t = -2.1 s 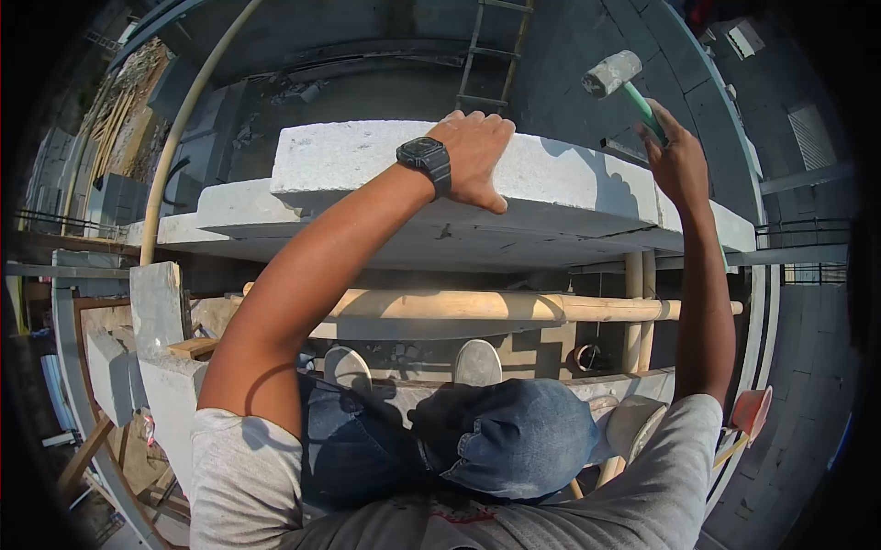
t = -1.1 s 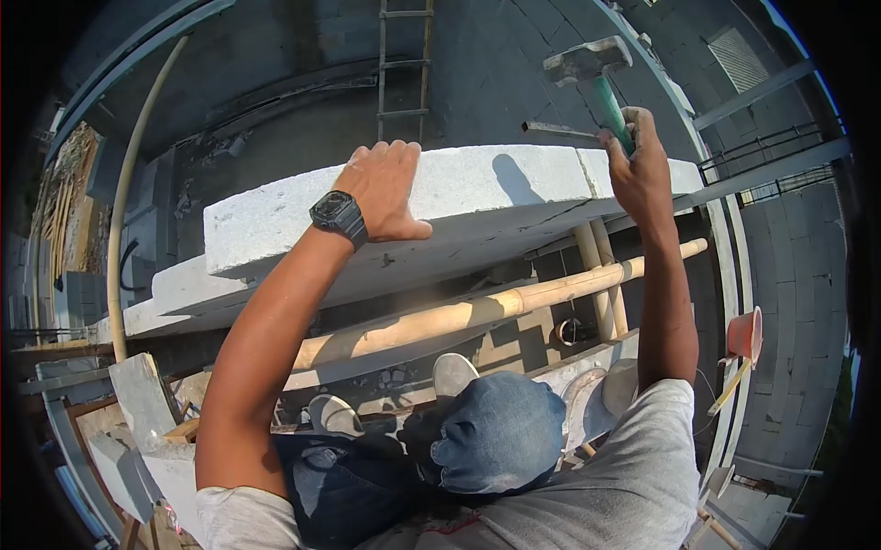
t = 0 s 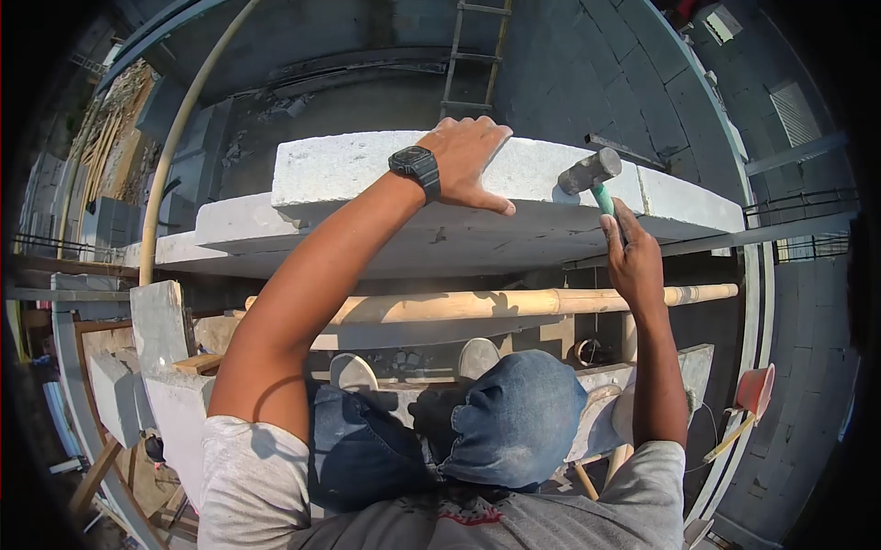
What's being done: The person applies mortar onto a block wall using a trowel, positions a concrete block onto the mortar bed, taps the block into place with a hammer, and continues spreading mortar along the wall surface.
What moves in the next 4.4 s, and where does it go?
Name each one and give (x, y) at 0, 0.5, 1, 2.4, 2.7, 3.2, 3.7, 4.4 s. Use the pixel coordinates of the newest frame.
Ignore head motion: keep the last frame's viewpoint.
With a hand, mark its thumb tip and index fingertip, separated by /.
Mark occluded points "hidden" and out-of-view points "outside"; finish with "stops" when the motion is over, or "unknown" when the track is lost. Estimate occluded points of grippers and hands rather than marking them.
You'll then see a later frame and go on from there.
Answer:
hammer with green handle: (603, 197) (568, 153) (514, 167) (505, 163) (491, 140) (434, 137) (527, 133) (564, 155)
left hand: (509, 209)/(498, 134) (439, 151)/(404, 141) (436, 149)/(404, 140) (423, 123)/(403, 120) (359, 127)/(335, 147) (355, 126)/(334, 143) (418, 148)/(396, 129) (441, 156)/(407, 139)
right hand: (607, 219)/(612, 200) (561, 189)/(566, 158) (524, 194)/(527, 167) (512, 188)/(518, 163) (498, 167)/(503, 138) (441, 167)/(443, 133) (531, 166)/(538, 132) (574, 180)/(579, 159)

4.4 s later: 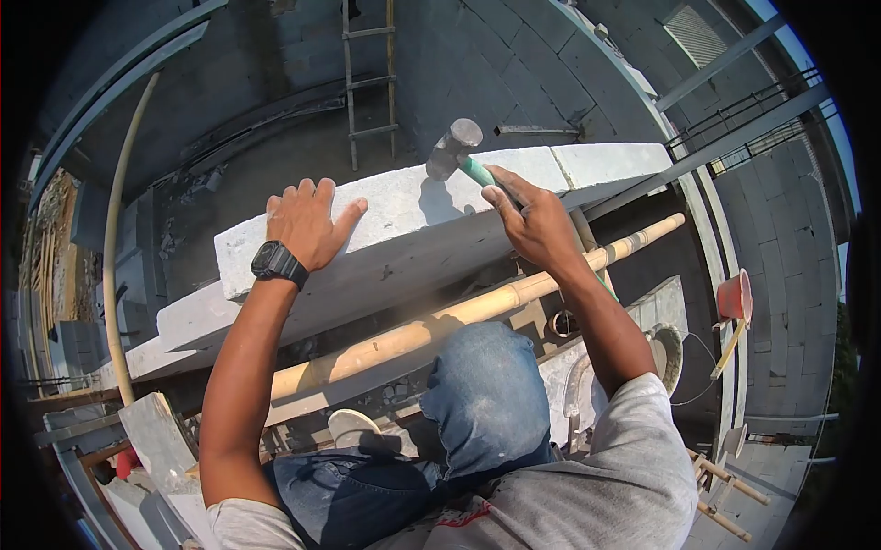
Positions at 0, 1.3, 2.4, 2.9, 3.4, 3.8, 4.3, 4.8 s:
hammer with green handle: (475, 169) (414, 213) (569, 107) (552, 105) (535, 108) (541, 100) (584, 165) (530, 179)
left hand: (362, 205)/(326, 197) (367, 204)/(326, 200) (368, 205)/(325, 202) (367, 205)/(324, 205) (369, 204)/(324, 205) (369, 206)/(330, 201) (365, 209)/(340, 185) (379, 202)/(343, 191)
right hand: (490, 190)/(489, 167) (457, 206)/(458, 184) (525, 137)/(527, 133) (514, 141)/(512, 134) (503, 145)/(500, 139) (550, 113)/(549, 102) (583, 196)/(584, 169) (560, 188)/(559, 163)

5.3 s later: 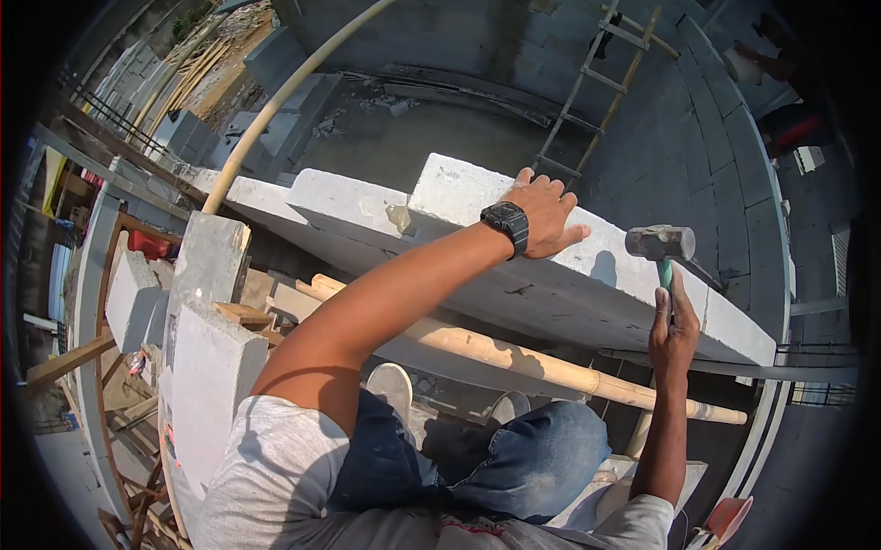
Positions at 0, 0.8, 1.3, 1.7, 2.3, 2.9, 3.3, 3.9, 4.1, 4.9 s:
hammer with green handle: (665, 268) (554, 470) (522, 505) hidden hidden (447, 544) stops
large white concrete block: (213, 385) (213, 385) (213, 385) (213, 385) (210, 390) (210, 403) (235, 406) (233, 417) (249, 423) (406, 393)
left hand: (584, 230)/(560, 206) (563, 203)/(532, 191) (610, 239)/(588, 214) (585, 208)/(568, 160) (176, 430)/(160, 433) (197, 452)/(182, 467) (206, 460)/(223, 462) (183, 471)/(206, 468) (186, 476)/(211, 475) (318, 439)/(343, 447)
right hand: (655, 295)/(664, 267) (545, 467)/(549, 475) (528, 488)/(531, 491) (533, 347)/(542, 339) (425, 330)/(430, 321) (221, 345)/(243, 319) (212, 348)/(234, 325) (215, 329)/(251, 325) (235, 322)/(269, 319) (420, 303)/(423, 291)

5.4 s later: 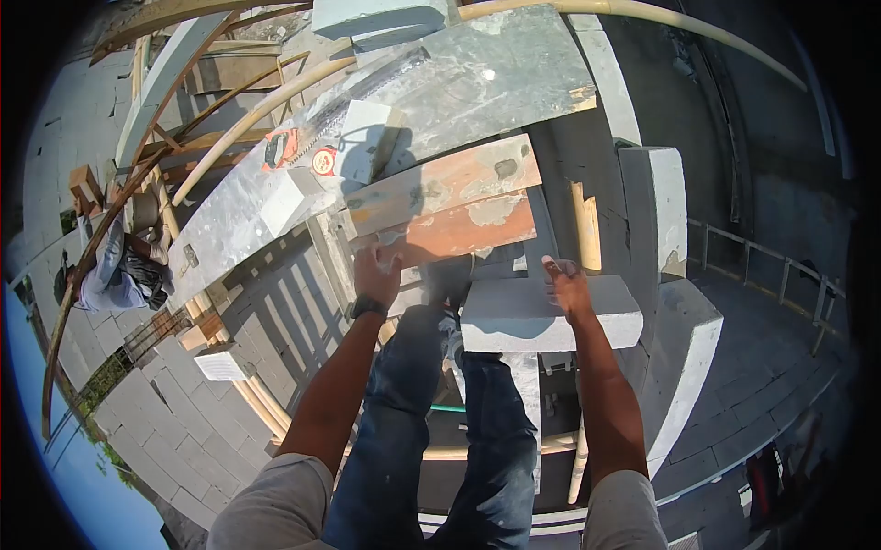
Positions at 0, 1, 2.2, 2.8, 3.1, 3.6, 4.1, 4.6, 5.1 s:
large white concrete block: (551, 313) (573, 304) (573, 304) (573, 304) (573, 304) (573, 304) (551, 314) stops
reddish wooden box frame: (447, 234) (434, 273) (326, 159) (225, 243) (239, 225) (246, 202) stops
pale wooden box frame: (440, 184) (315, 220) (210, 215) stops
small concrete block offcut: (368, 142) (368, 142) (368, 142) (368, 142) (368, 142) (368, 142) (368, 142) (370, 129) (375, 121)
left hand: (399, 260)/(382, 248) (284, 245)/(286, 263) (243, 236)/(247, 213) (224, 287)/(199, 296) (240, 261)/(215, 272) (247, 234)/(221, 250) (440, 226)/(404, 182) (388, 142)/(342, 100) (391, 126)/(373, 73)
right hand: (544, 259)/(558, 259) (435, 278)/(432, 267) (258, 173)/(283, 155) (282, 194)/(263, 180) (318, 192)/(283, 172) (307, 231)/(295, 206) (542, 297)/(546, 329) (540, 309)/(562, 359) (536, 317)/(560, 351)

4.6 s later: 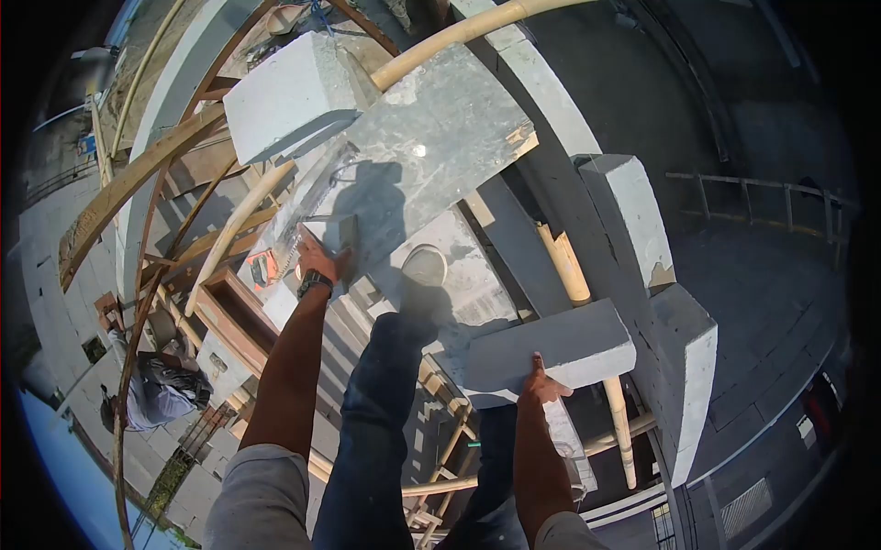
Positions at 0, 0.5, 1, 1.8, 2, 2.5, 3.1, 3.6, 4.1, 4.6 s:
large white concrete block: (548, 352) (544, 357) (556, 368) (547, 360) stops
small concrete block offcut: (330, 241) (330, 237) (389, 248) hidden hidden hidden hidden hidden hidden hidden
mortar bucket: (556, 481) (556, 481) (556, 481) (556, 481) (556, 481) (564, 493) (546, 475) (516, 424) stops
left hand: (349, 252)/(295, 226) (345, 241)/(310, 195) (390, 274)/(394, 228) (501, 414)/(494, 401) (505, 429)/(499, 417) (510, 427)/(503, 422) (497, 404)/(486, 386) (309, 169)/(301, 155) (469, 335)/(455, 314) (556, 418)/(566, 393)
right hand: (536, 354)/(569, 392) (530, 369)/(561, 389) (539, 381)/(570, 410) (558, 517)/(553, 527) (547, 522)/(534, 531) (572, 528)/(563, 527) (564, 544)/(555, 545) (541, 515)/(529, 509) (505, 477)/(500, 471) (519, 464)/(525, 472)

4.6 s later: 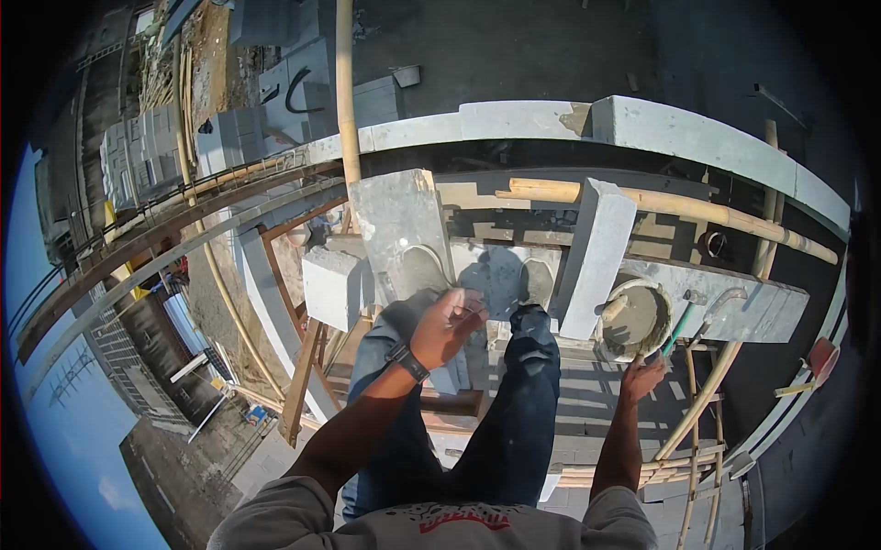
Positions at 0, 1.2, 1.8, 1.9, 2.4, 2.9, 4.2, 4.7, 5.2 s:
trowel with wooden handle: (614, 308) (621, 325) (627, 326) (623, 328) (631, 342) (556, 239) (380, 140) (371, 145) (418, 139)
left hand: (479, 316)/(480, 299) (540, 287)/(555, 259) (571, 297)/(592, 272) (561, 270)/(581, 243) (401, 194)/(397, 171) (384, 205)/(352, 198) (370, 205)/(347, 204) stops
right hand: (642, 352)/(659, 353) (625, 325)/(619, 328) (618, 335)/(623, 336) (615, 335)/(619, 338) (606, 360)/(603, 366) (556, 301)/(562, 296) (417, 158)/(419, 145) (408, 147)/(398, 137) (459, 160)/(452, 144)

